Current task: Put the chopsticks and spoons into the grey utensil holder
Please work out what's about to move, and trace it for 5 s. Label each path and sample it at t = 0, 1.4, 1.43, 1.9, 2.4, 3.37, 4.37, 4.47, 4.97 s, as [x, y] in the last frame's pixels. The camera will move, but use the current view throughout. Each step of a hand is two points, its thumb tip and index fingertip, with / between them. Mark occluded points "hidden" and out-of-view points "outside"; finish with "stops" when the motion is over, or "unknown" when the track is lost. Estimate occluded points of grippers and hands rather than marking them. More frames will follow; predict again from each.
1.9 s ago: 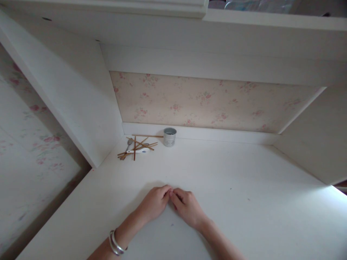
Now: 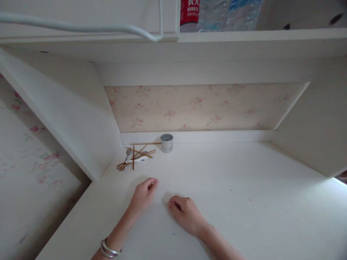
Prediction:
wooden chopstick: [146, 144] [146, 144] [146, 144] [146, 144] [146, 144] hidden [134, 171] stops
wooden chopstick: [142, 153] [156, 146] [156, 146] [154, 163] [162, 159] [162, 159] [145, 177] [144, 178] [141, 177]
reddish wooden chopstick: [133, 157] [148, 159] [148, 159] [143, 183] [140, 180] [140, 180] [134, 202] [133, 205] [127, 189]
metal spoon: [127, 155] hidden hidden hidden hidden hidden hidden [120, 178] [116, 186]
white ceramic spoon: [139, 160] [149, 158] [148, 158] [148, 177] [145, 183] [145, 183] [140, 198] [139, 200] [126, 200]
left hand: [157, 181]/[159, 185] [154, 152]/[153, 150] [154, 152]/[153, 150] [149, 169]/[151, 164] [149, 159]/[147, 154] unknown
right hand: [170, 202]/[169, 211] [174, 193]/[170, 199] [174, 193]/[170, 199] [174, 196]/[171, 200] [174, 197]/[171, 202] [174, 195]/[170, 199] [173, 197]/[171, 203] [173, 197]/[171, 203] [173, 192]/[171, 200]

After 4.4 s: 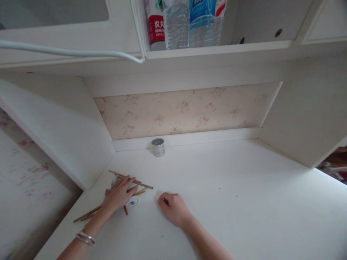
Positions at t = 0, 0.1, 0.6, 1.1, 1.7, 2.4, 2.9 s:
grey utensil holder: [158, 147] [158, 147] [158, 147] [158, 147] [159, 152] [172, 186] [164, 193]
reddish wooden chopstick: [125, 208] [123, 211] [120, 198] stops
metal spoon: hidden [111, 186] [107, 193] stops
white ceramic spoon: [130, 203] [129, 205] [121, 207] stops
left hand: [136, 186]/[134, 177] [135, 188]/[133, 179] [143, 188]/[145, 185] [164, 213]/[164, 221] [164, 214]/[164, 220] [164, 210]/[164, 220] [151, 205]/[152, 211]
right hand: [162, 199]/[160, 206] [162, 199]/[159, 206] [161, 195]/[160, 202] [154, 159]/[157, 151] [157, 150]/[157, 150] [175, 192]/[173, 189] [169, 205]/[164, 200]

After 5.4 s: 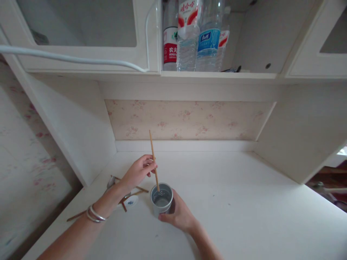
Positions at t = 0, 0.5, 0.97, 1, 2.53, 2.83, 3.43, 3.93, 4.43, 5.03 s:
wooden chopstick: [155, 162] [161, 178] [160, 180] [160, 181] [163, 180] stops
wooden chopstick: [136, 187] [136, 187] [136, 187] [136, 187] hidden hidden [165, 155] [167, 178] [164, 181] [164, 182]
left hand: [157, 163]/[156, 160] [164, 179]/[164, 180] [164, 185]/[164, 180] [163, 185]/[164, 180] unknown

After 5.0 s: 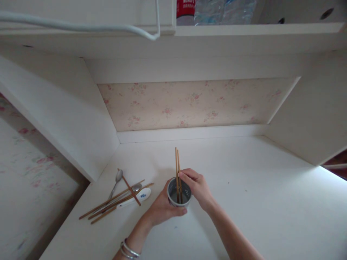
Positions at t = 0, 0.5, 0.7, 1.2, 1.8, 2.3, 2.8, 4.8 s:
reddish wooden chopstick: [131, 190] [131, 190] [131, 190] [130, 190] [151, 163] [169, 163] [176, 172] [179, 173]
left hand: [187, 212]/[180, 180] [188, 212]/[183, 180] [186, 216]/[178, 178] [132, 181]/[126, 190] [153, 163]/[153, 166] [174, 165]/[175, 168] [180, 175]/[182, 180] unknown
right hand: [180, 173]/[177, 177] [180, 208]/[181, 174] [176, 213]/[176, 181] [177, 212]/[178, 182] [178, 213]/[177, 182] [177, 213]/[177, 182] [178, 213]/[178, 180] [119, 197]/[120, 196]

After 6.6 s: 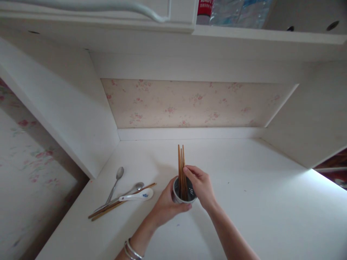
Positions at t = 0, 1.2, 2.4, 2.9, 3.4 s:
wooden chopstick: [113, 204] [111, 203] [137, 151] [173, 159] [181, 169]
left hand: [192, 207]/[185, 177] [118, 204]/[119, 205] [143, 168]/[142, 163] [184, 171]/[181, 169] [184, 178]/[182, 175]
right hand: [185, 168]/[182, 168] [185, 205]/[189, 174] stops

